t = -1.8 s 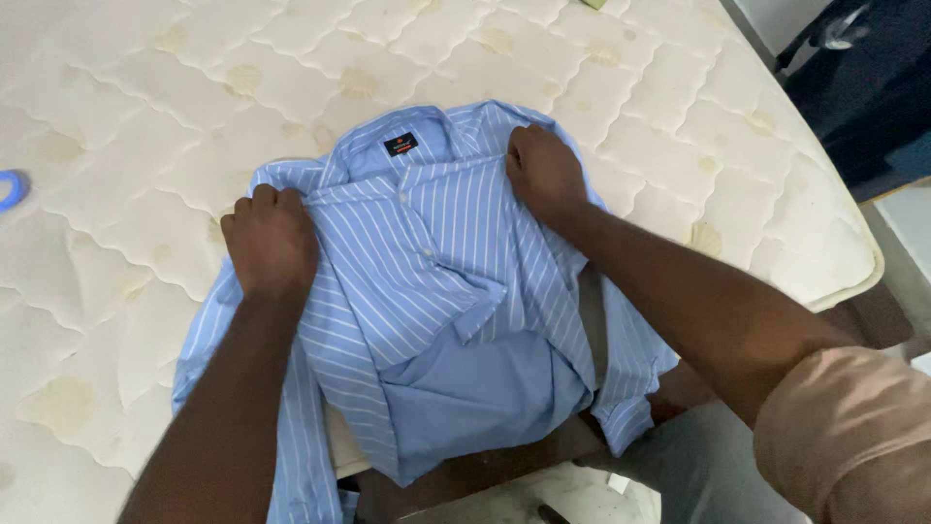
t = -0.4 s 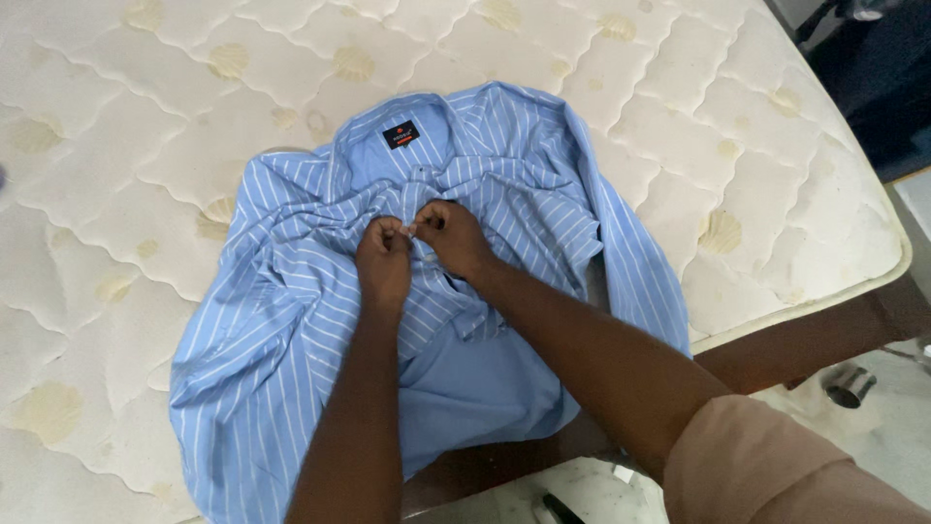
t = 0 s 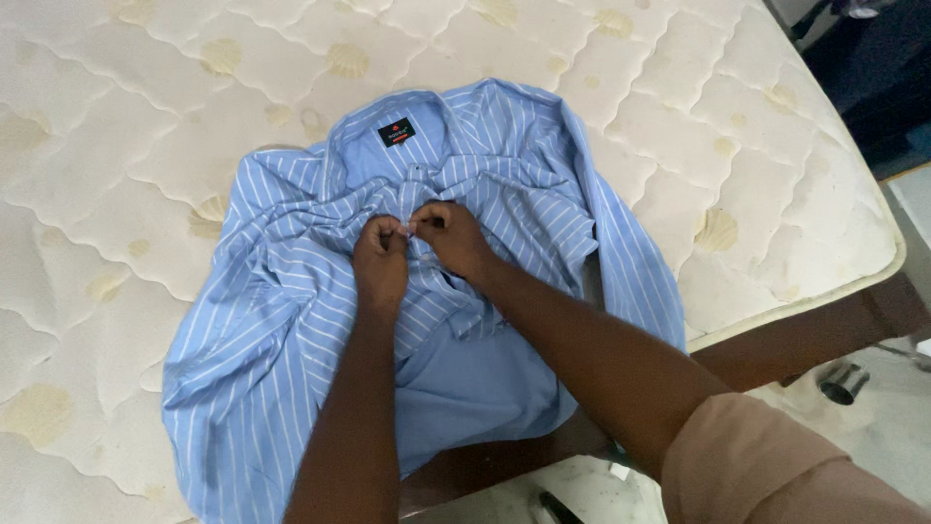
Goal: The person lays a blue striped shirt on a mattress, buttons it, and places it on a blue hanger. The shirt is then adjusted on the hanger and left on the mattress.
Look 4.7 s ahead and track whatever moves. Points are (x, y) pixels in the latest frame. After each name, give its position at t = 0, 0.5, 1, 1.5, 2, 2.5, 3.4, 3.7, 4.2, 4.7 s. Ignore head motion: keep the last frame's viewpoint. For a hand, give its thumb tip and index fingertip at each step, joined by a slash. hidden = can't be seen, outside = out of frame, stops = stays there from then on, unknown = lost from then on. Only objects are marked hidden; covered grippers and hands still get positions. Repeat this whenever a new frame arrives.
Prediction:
blue striped shirt: (425, 291) (427, 290) (425, 293) (421, 289) (426, 287) (425, 291) (422, 291) (423, 292) (427, 291) (445, 281)
left hand: (403, 228)/(404, 230) (393, 228)/(395, 221) (317, 273)/(311, 263) (296, 229)/(294, 226) (390, 226)/(383, 227) (394, 243)/(394, 244) (391, 252)/(397, 251) (396, 252)/(397, 251) (406, 251)/(392, 243) (436, 254)/(418, 230)
right hand: (414, 229)/(412, 228) (424, 222)/(421, 217) (495, 226)/(496, 216) (489, 180)/(490, 175) (418, 225)/(413, 215) (412, 237)/(409, 239) (409, 249)/(409, 250) (411, 248)/(406, 250) (416, 253)/(415, 239) (493, 219)/(498, 212)

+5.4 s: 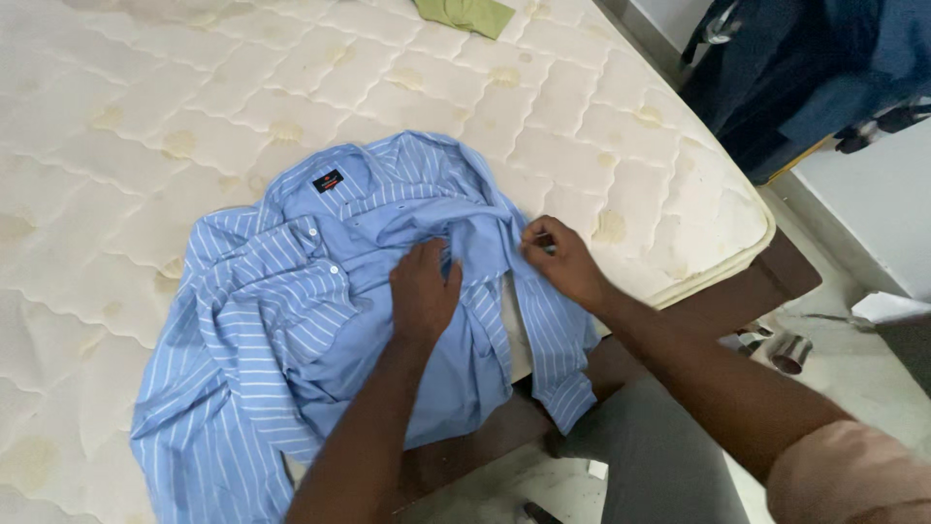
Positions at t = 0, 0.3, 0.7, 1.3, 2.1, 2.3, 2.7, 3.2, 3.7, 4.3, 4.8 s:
blue striped shirt: (371, 313) (371, 313) (377, 321) (376, 330) (368, 329) (368, 329) (360, 330) (357, 329) (373, 330) (370, 329) (360, 332)
left hand: (454, 264)/(440, 245) (464, 263)/(452, 253) (583, 283)/(575, 274) (570, 305)/(562, 306) (512, 275)/(505, 246) (443, 290)/(432, 271) (284, 331)/(251, 304) (228, 363)/(216, 355) (259, 409)/(221, 376) (250, 409)/(235, 401) (200, 330)/(183, 321)
right hand: (523, 247)/(527, 238) (476, 263)/(493, 223) (587, 255)/(596, 249) (575, 292)/(589, 277) (569, 291)/(570, 274) (496, 288)/(492, 269) (324, 313)/(317, 281) (277, 349)/(276, 339) (298, 415)/(293, 393) (313, 368)/(312, 365) (284, 285)/(297, 277)

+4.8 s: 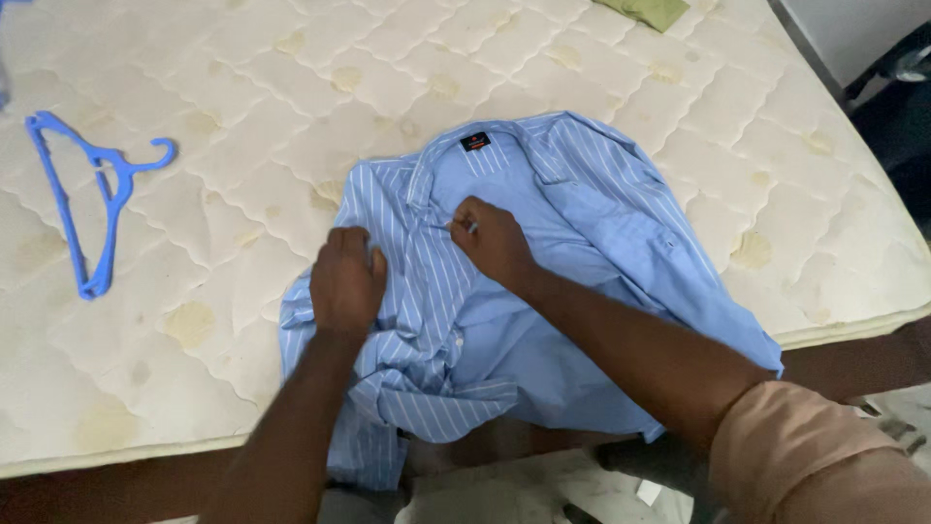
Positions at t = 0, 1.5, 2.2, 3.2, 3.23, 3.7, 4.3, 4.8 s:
blue striped shirt: (509, 291) (478, 260) (508, 245) (518, 236) (518, 237) (527, 259) (524, 263) (522, 276)
left hand: (377, 251)/(365, 239) (487, 175)/(488, 167) (535, 167)/(536, 117) (598, 206)/(599, 171) (598, 214)/(599, 180) (534, 287)/(528, 268) (487, 292)/(494, 278) (468, 330)/(465, 310)
right hand: (449, 229)/(460, 225) (561, 169)/(574, 134) (580, 190)/(592, 154) (618, 214)/(618, 178) (609, 233)/(607, 198) (573, 314)/(568, 277) (549, 323)/(544, 320) (523, 352)/(521, 341)

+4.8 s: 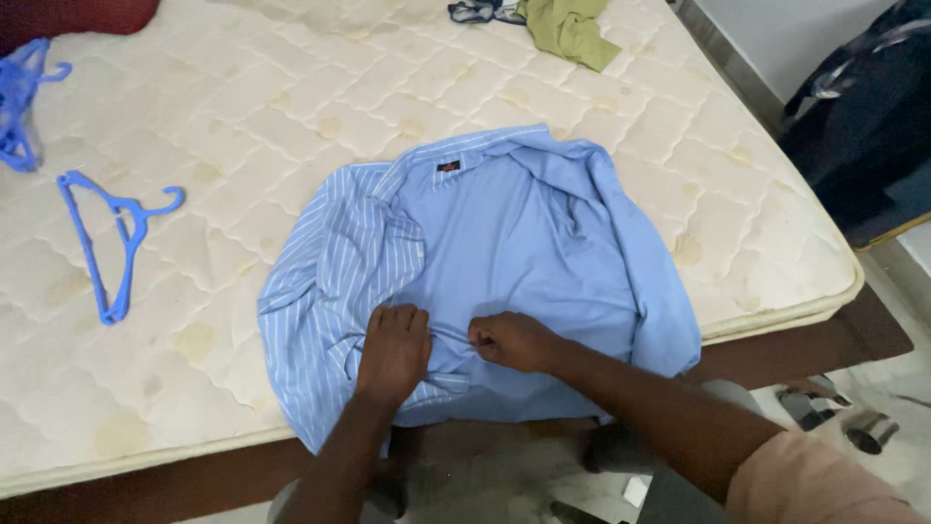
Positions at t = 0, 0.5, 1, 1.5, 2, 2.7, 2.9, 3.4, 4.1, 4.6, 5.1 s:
blue striped shirt: (473, 284) (477, 283) (475, 283) (468, 275) (459, 277) (446, 267) (444, 276) (454, 264) (448, 259) (453, 263) (456, 250)
left hand: (426, 334)/(421, 317) (357, 344)/(344, 334) (311, 386)/(301, 393) (389, 335)/(380, 319) (418, 275)/(393, 249) (345, 227)/(339, 204) (379, 218)/(365, 196) (378, 187)/(350, 161) (411, 185)/(388, 157) (435, 193)/(407, 163) (528, 192)/(532, 167)
right hand: (479, 353)/(477, 344) (414, 401)/(402, 378) (363, 467)/(370, 452) (396, 291)/(400, 273) (377, 223)/(385, 210) (354, 189)/(350, 164) (425, 189)/(427, 170) (495, 160)/(512, 132) (467, 176)/(469, 146) (498, 182)/(511, 148) (541, 209)/(546, 176)

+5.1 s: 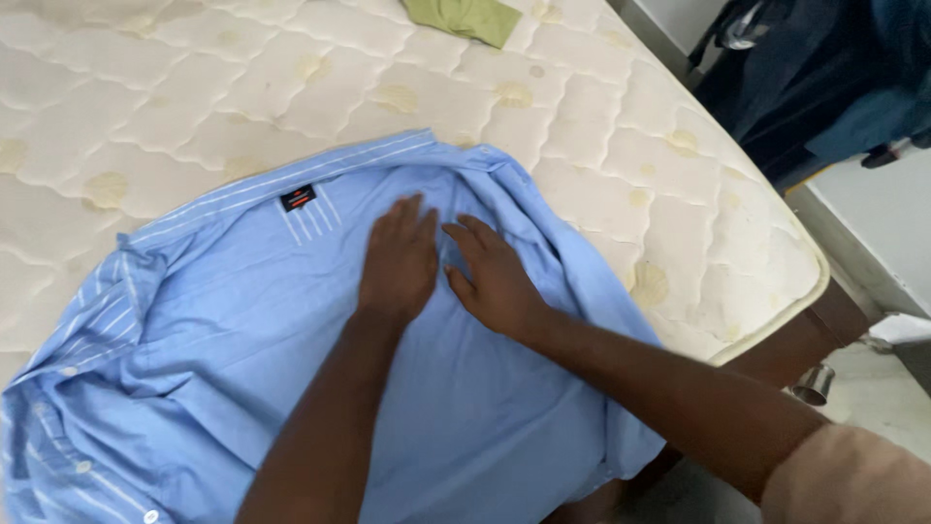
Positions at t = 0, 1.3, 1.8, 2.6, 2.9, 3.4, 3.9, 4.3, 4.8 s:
blue striped shirt: (342, 357) (407, 393) (420, 385) (397, 372) (417, 377) (398, 371) (389, 378) (397, 378) (395, 340)
left hand: (429, 244)/(428, 208) (619, 352)/(607, 323) (548, 298)/(548, 293) (473, 311)/(479, 308) (526, 295)/(527, 291) (559, 286)/(556, 290) (627, 312)/(589, 270) (508, 289)/(498, 270) (446, 205)/(426, 170)
right hand: (451, 273)/(449, 225) (649, 339)/(660, 297) (620, 337)/(623, 302) (572, 338)/(567, 329) (591, 315)/(595, 273) (677, 256)/(659, 245) (674, 181)/(657, 165) (560, 321)/(548, 274) (517, 298)/(526, 242)

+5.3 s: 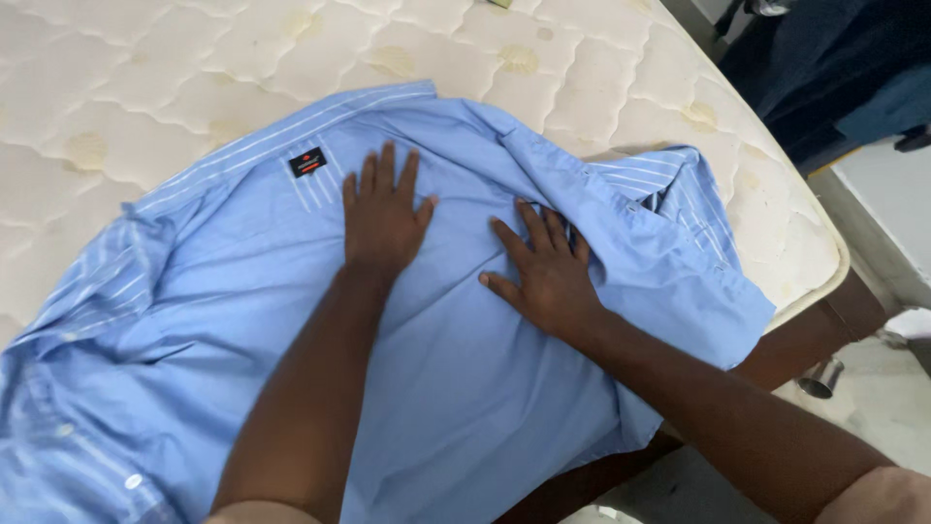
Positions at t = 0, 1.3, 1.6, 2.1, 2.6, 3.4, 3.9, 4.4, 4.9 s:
blue striped shirt: (371, 320) (334, 363) (334, 363) (334, 363) (334, 363) (341, 342) (343, 334) (344, 343) (337, 341)
blue plastic hanger: hidden outside outside outside (85, 301) (229, 204) (254, 205) (251, 210) (237, 210)
left hand: (431, 200)/(407, 153) outside outside outside outside/(18, 379) (218, 305)/(186, 282) (242, 315)/(212, 293) (209, 310)/(185, 294) (43, 392)/outside
right hand: (487, 285)/(498, 226) (110, 458)/(80, 420) outside (31, 396)/(34, 327) (282, 285)/(282, 249) (261, 235)/(241, 246) (269, 239)/(261, 265) (248, 258)/(261, 279) (171, 317)/(183, 300)

